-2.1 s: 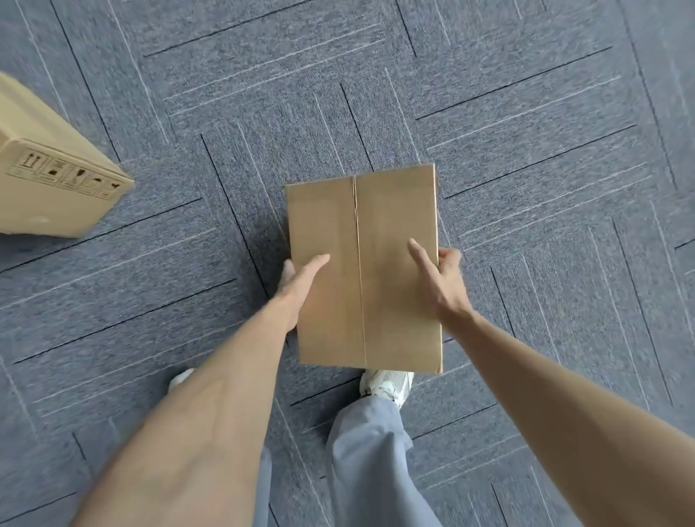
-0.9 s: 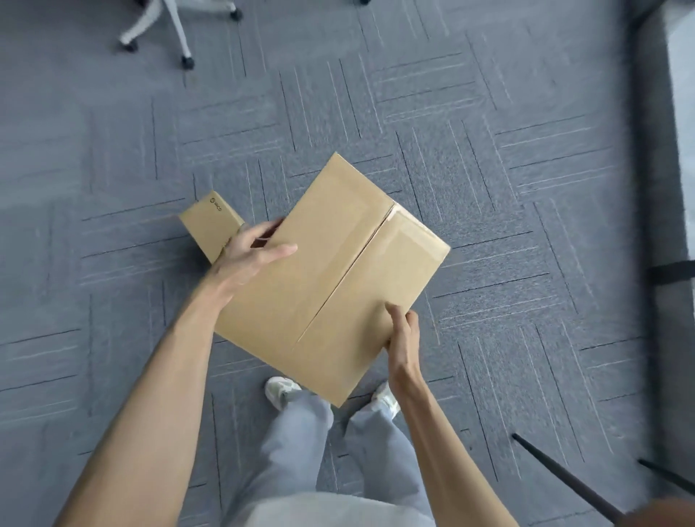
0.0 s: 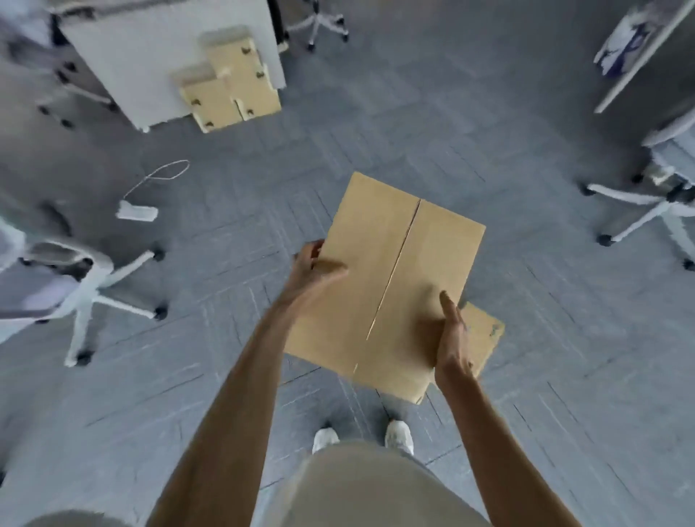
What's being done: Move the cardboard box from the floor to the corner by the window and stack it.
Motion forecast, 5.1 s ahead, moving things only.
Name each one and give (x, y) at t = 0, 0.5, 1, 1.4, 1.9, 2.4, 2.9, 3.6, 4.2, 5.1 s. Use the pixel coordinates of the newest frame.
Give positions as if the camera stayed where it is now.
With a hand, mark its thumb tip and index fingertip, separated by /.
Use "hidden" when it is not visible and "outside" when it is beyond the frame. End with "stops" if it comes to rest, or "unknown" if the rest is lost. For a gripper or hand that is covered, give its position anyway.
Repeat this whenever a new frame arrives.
brown cardboard box: (386, 286) (181, 357) outside outside outside outside outside outside outside outside
left hand: (351, 268)/(333, 245) (58, 432)/(17, 433) outside outside unknown
right hand: (443, 293)/(438, 295) (166, 334)/(178, 315) outside outside unknown

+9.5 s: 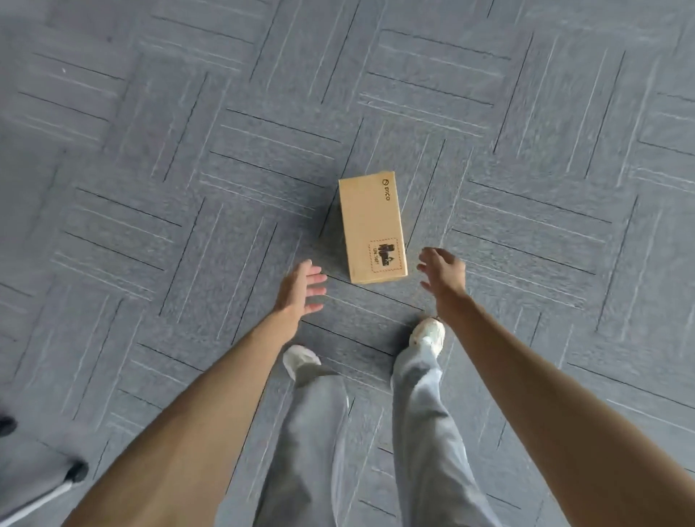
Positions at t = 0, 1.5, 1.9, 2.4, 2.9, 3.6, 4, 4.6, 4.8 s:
brown cardboard box: (372, 228) (344, 233) (318, 243) (318, 246) (324, 236) (310, 193) (140, 316) outside outside
left hand: (309, 263)/(324, 272) (360, 242)/(325, 218) (300, 230)/(277, 230) (293, 230)/(274, 239) (293, 221)/(280, 222) (232, 186)/(210, 194) outside unknown
right hand: (424, 255)/(413, 259) (401, 246)/(406, 246) (364, 225)/(370, 237) (328, 224)/(340, 226) (331, 213)/(351, 216) (333, 178)/(356, 180) outside/(87, 312) unknown

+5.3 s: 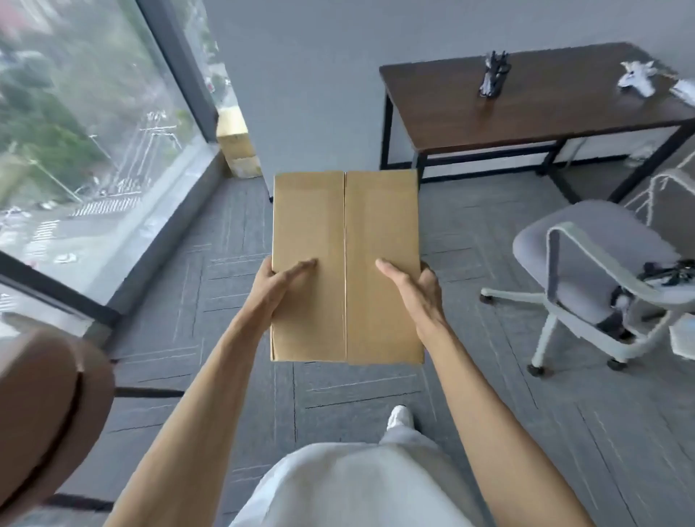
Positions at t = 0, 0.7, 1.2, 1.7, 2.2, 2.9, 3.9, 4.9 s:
brown cardboard box: (346, 266) (201, 172) (188, 102) (160, 73) (169, 68) (206, 77) (225, 92) (221, 88)
left hand: (314, 259)/(298, 255) (173, 171)/(165, 186) (166, 95)/(159, 112) (142, 72)/(139, 81) (151, 57)/(154, 75) (195, 71)/(193, 85) (215, 93)/(208, 99) (207, 87)/(206, 90)
right hand: (382, 257)/(395, 265) (217, 150)/(231, 154) (203, 90)/(214, 95) (171, 57)/(180, 63) (181, 57)/(192, 66) (216, 68)/(223, 76) (233, 86)/(241, 91) (226, 85)/(237, 83)

